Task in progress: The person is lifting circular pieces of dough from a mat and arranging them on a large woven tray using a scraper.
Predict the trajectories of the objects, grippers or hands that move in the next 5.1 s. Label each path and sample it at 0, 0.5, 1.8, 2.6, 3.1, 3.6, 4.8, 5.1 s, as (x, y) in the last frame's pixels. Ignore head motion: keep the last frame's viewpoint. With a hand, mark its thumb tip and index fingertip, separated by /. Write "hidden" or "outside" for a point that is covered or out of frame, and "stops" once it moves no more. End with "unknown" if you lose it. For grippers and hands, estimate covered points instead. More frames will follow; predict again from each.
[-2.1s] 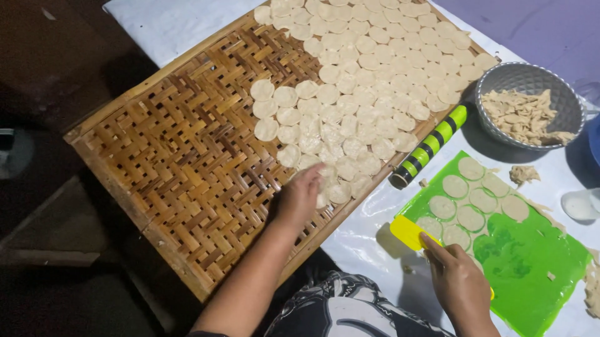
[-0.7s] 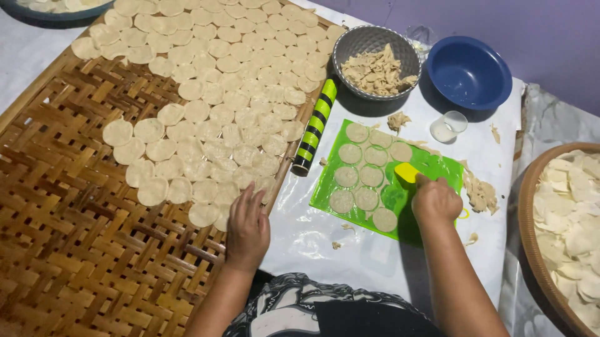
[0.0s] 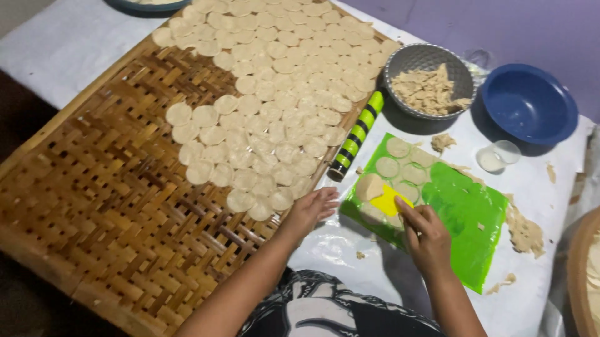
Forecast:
yellow plastic scraper: (391, 201) (343, 216) (429, 207) (442, 169) (513, 217) (499, 227) (438, 219) (458, 206)
round dough piece: (369, 187) (315, 196) (174, 156) stops
left hand: (321, 191)/(332, 188) (308, 194)/(310, 191) (214, 162)/(202, 147) (339, 226)/(347, 220) (340, 225)/(347, 220) (340, 223)/(344, 218) (343, 228)/(348, 228) (344, 227)/(350, 228)
right hand: (403, 217)/(399, 198) (363, 231)/(353, 217) (441, 229)/(438, 214) (449, 187)/(446, 177) (515, 230)/(507, 226) (501, 246)/(504, 245) (457, 235)/(444, 223) (470, 224)/(463, 212)

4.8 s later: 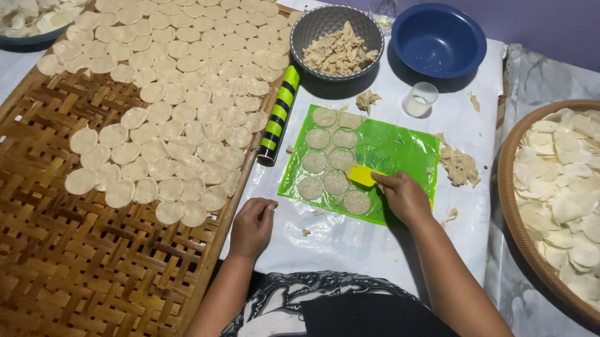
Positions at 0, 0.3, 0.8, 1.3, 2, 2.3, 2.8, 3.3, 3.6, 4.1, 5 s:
yellow plastic scraper: (366, 176) (381, 159) (380, 126) (452, 174) (396, 212) (385, 217) (371, 211) (311, 215) (286, 211) (279, 205) (361, 171)
round dough piece: (356, 202) (356, 202) (356, 202) (356, 202) (356, 202) (356, 202) (352, 201) (292, 212) (267, 214) hidden hidden
left hand: (270, 207)/(276, 206) (270, 206)/(278, 206) (272, 205)/(279, 205) (270, 205)/(277, 206) (268, 208)/(275, 208) (268, 209)/(274, 209) (255, 203)/(269, 203) (268, 204)/(281, 206) (250, 217)/(253, 208) (144, 221)/(148, 216) (132, 225)/(122, 213)
right hand: (384, 187)/(371, 178) (394, 173)/(387, 163) (390, 137)/(381, 128) (463, 182)/(468, 187) (419, 225)/(405, 215) (415, 226)/(396, 222) (394, 229)/(382, 217) (335, 225)/(320, 215) (306, 221)/(295, 212) (300, 216)/(291, 205) (377, 190)/(369, 178)

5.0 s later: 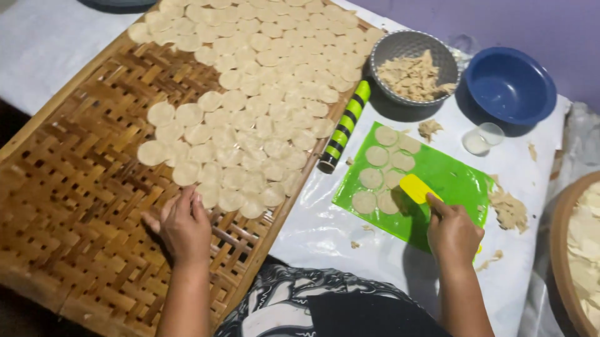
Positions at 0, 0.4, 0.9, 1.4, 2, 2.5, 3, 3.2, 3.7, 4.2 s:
yellow plastic scraper: (419, 191) (425, 181) (408, 169) (330, 200) (335, 200) (351, 194) (425, 170) (423, 160) (376, 171) (322, 200)
round dough piece: (402, 161) (402, 161) (394, 157) (300, 198) (200, 187) (178, 194) stops
round dough piece: (410, 144) (410, 144) (410, 144) (410, 144) (410, 144) (410, 144) (410, 144) (410, 144) (353, 166) (293, 205)
left hand: (201, 199)/(195, 186) (216, 204)/(220, 176) (273, 200)/(270, 180) (290, 201)/(292, 195) (199, 187)/(202, 181) (168, 201)/(168, 190) (235, 202)/(224, 185) (256, 205)/(249, 187) (278, 196)/(280, 179) (290, 200)/(290, 190)
right hand: (433, 213)/(427, 199) (441, 197)/(429, 189) (422, 189)/(416, 177) (350, 215)/(338, 203) (353, 215)/(345, 204) (374, 213)/(364, 198) (440, 183)/(429, 176) (437, 173)/(426, 167) (395, 188)/(384, 176) (342, 205)/(329, 200)

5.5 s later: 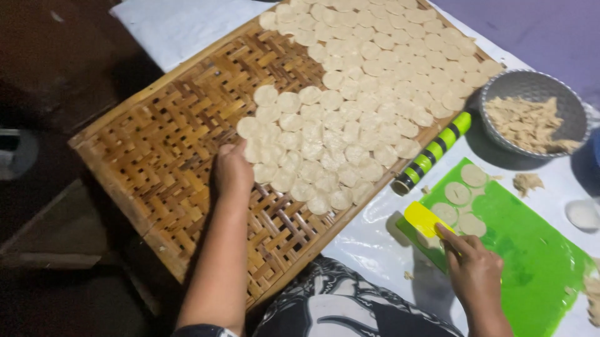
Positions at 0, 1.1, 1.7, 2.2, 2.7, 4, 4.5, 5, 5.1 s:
yellow plastic scraper: (427, 222) (490, 242) (421, 225) (409, 227) (428, 224) (490, 231) (509, 216) (513, 198) (497, 197)
round dough piece: (472, 225) (469, 225) (395, 211) (350, 191) (260, 129) (248, 109) stops
left hand: (242, 142)/(244, 151) (352, 215)/(362, 205) (381, 206)/(390, 213) (344, 189)/(347, 183) (253, 122)/(259, 120) (352, 200)/(363, 190) (386, 236)/(394, 234) stops
right hand: (446, 245)/(441, 229) (505, 267)/(502, 254) (442, 250)/(433, 231) (427, 247)/(423, 234) (446, 248)/(443, 232) (503, 251)/(492, 244) (523, 237)/(517, 226) (519, 218)/(515, 209) (508, 214)/(502, 204)

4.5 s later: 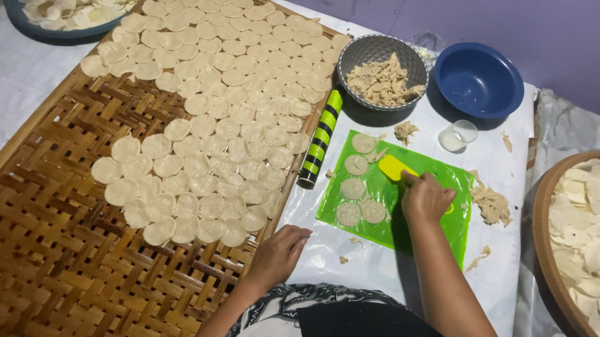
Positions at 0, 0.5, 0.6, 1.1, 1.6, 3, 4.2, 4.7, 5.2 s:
yellow plastic scraper: (396, 169) (393, 153) (383, 156) (446, 192) (408, 224) (391, 201) (357, 184) (343, 203) (332, 226)
left hand: (302, 240)/(309, 235) (302, 243)/(309, 238) (303, 243)/(310, 236) (304, 246)/(311, 239) (305, 249)/(312, 243) (304, 249)/(312, 243) (302, 249)/(310, 244) (304, 235)/(297, 214) (320, 228)/(325, 220)
right hand: (411, 183)/(404, 176) (404, 168)/(399, 160) (396, 167)/(389, 160) (453, 205)/(448, 199) (426, 244)/(418, 232) (406, 221)/(401, 209) (370, 204)/(365, 188) (362, 219)/(349, 208) (351, 238)/(335, 233)

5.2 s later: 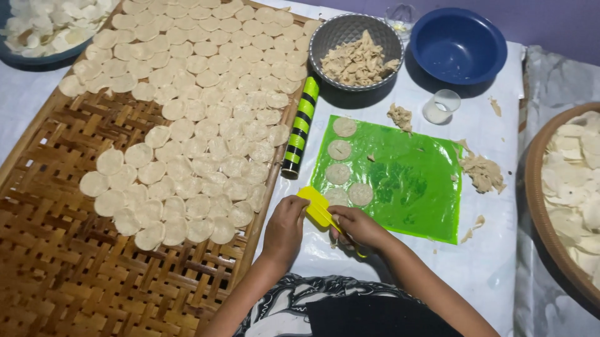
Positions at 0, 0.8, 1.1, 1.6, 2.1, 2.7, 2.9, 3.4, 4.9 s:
yellow plastic scraper: (318, 208) (370, 175) (383, 124) (439, 141) (494, 182) (427, 152) (440, 166) (418, 196) (410, 211)
pile of dough scraps: (483, 172) (483, 172) (483, 172) (483, 172) (477, 167) (435, 158) (437, 160) (434, 164) (434, 164)
small lump of dough scraps: (400, 117) (400, 117) (400, 117) (425, 129) (425, 137) stops
left hand: (304, 209)/(308, 201) (314, 213)/(308, 193) (316, 216)/(307, 194) (316, 217)/(308, 196) (316, 217)/(307, 197) (317, 216)/(309, 195) (317, 216)/(309, 195) (315, 213)/(307, 192) (308, 216)/(305, 196)
right hand: (339, 217)/(324, 214) (383, 194)/(379, 179) (396, 148)/(391, 129) (440, 171)/(442, 148) (479, 208)/(490, 184) (443, 181)/(431, 162) (466, 195)/(448, 174) (440, 226)/(426, 208) (430, 239)/(423, 222)

